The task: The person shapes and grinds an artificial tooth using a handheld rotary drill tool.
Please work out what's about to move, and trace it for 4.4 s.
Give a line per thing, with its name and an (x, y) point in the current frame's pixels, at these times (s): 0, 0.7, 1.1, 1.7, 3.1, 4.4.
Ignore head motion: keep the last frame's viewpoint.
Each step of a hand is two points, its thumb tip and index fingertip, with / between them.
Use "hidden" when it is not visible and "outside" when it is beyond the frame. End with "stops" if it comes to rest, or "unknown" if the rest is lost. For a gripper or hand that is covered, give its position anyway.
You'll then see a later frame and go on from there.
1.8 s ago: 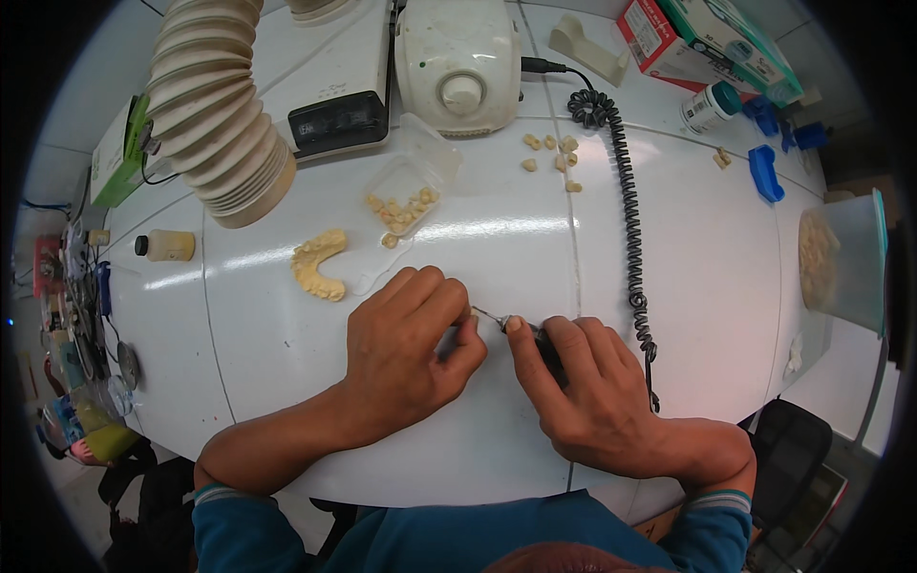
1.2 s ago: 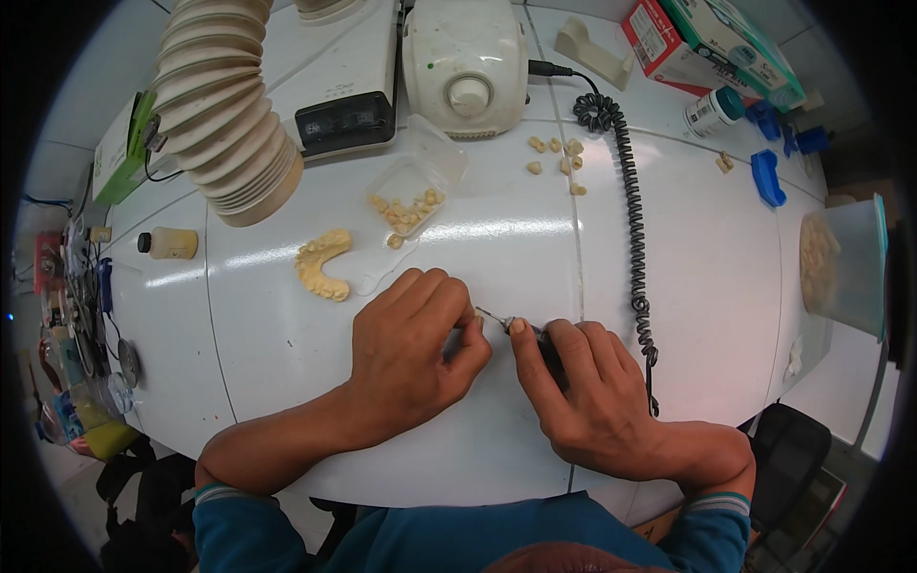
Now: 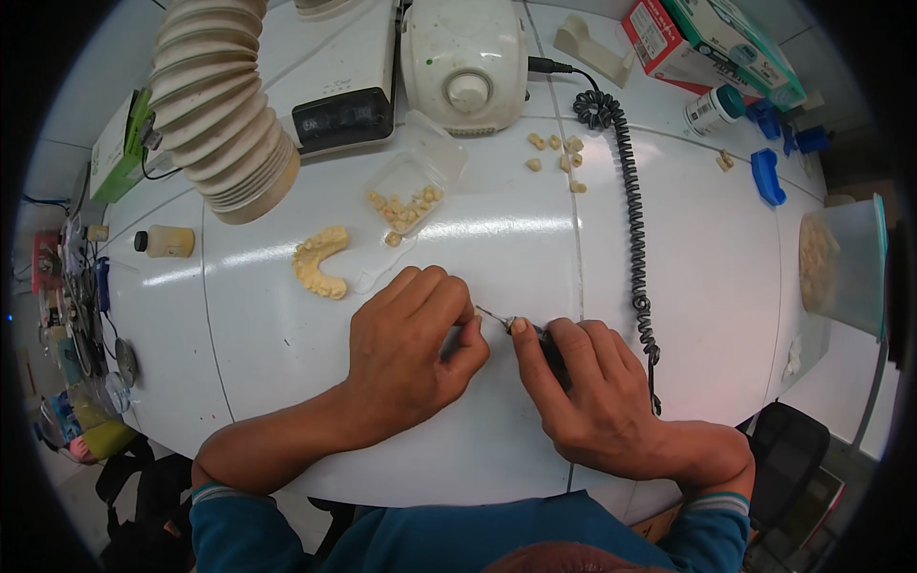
black rotary drill handpiece: (557, 360) (555, 356) (598, 293) (609, 269) (630, 290) (630, 290)
small ivory artificial tooth: (477, 312) (477, 310) (481, 292) (475, 286) (517, 349) (508, 334)
left hand: (465, 325)/(454, 325) (463, 323)/(456, 322) (472, 304)/(456, 302) (469, 300)/(459, 291) (505, 356)/(501, 338) (501, 352)/(489, 326)
right hand: (545, 369)/(528, 323) (547, 368)/(527, 322) (590, 301)/(572, 254) (573, 258)/(567, 224) (528, 353)/(539, 361) (521, 346)/(521, 329)

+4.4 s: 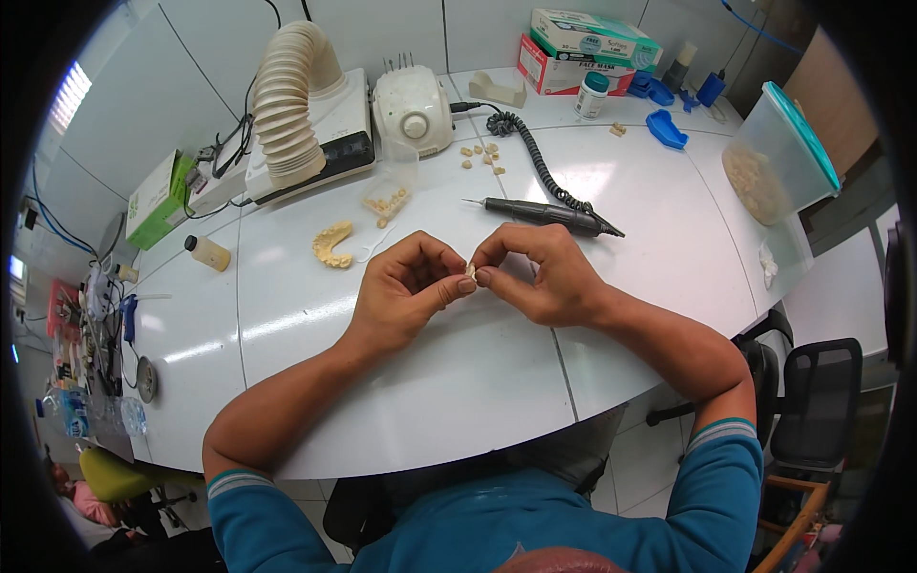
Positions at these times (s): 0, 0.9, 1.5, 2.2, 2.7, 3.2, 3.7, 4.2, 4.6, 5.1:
black rotary drill handpiece: (550, 215) (550, 215) (550, 215) (550, 215) (541, 221) (528, 265) (524, 274) stops
small ivory artificial tooth: (471, 271) (470, 267) (471, 271) (471, 269) (450, 265) (450, 271) stops
left hand: (469, 283)/(457, 269) (463, 272)/(457, 267) (468, 285)/(460, 268) (464, 282)/(463, 270) (441, 274)/(435, 268) (442, 283)/(431, 281) stops
right hand: (484, 279)/(481, 268) (485, 276)/(482, 266) (489, 275)/(482, 265) (498, 270)/(493, 257) (528, 239)/(520, 209) (537, 288)/(485, 248) (529, 296)/(483, 258) stops

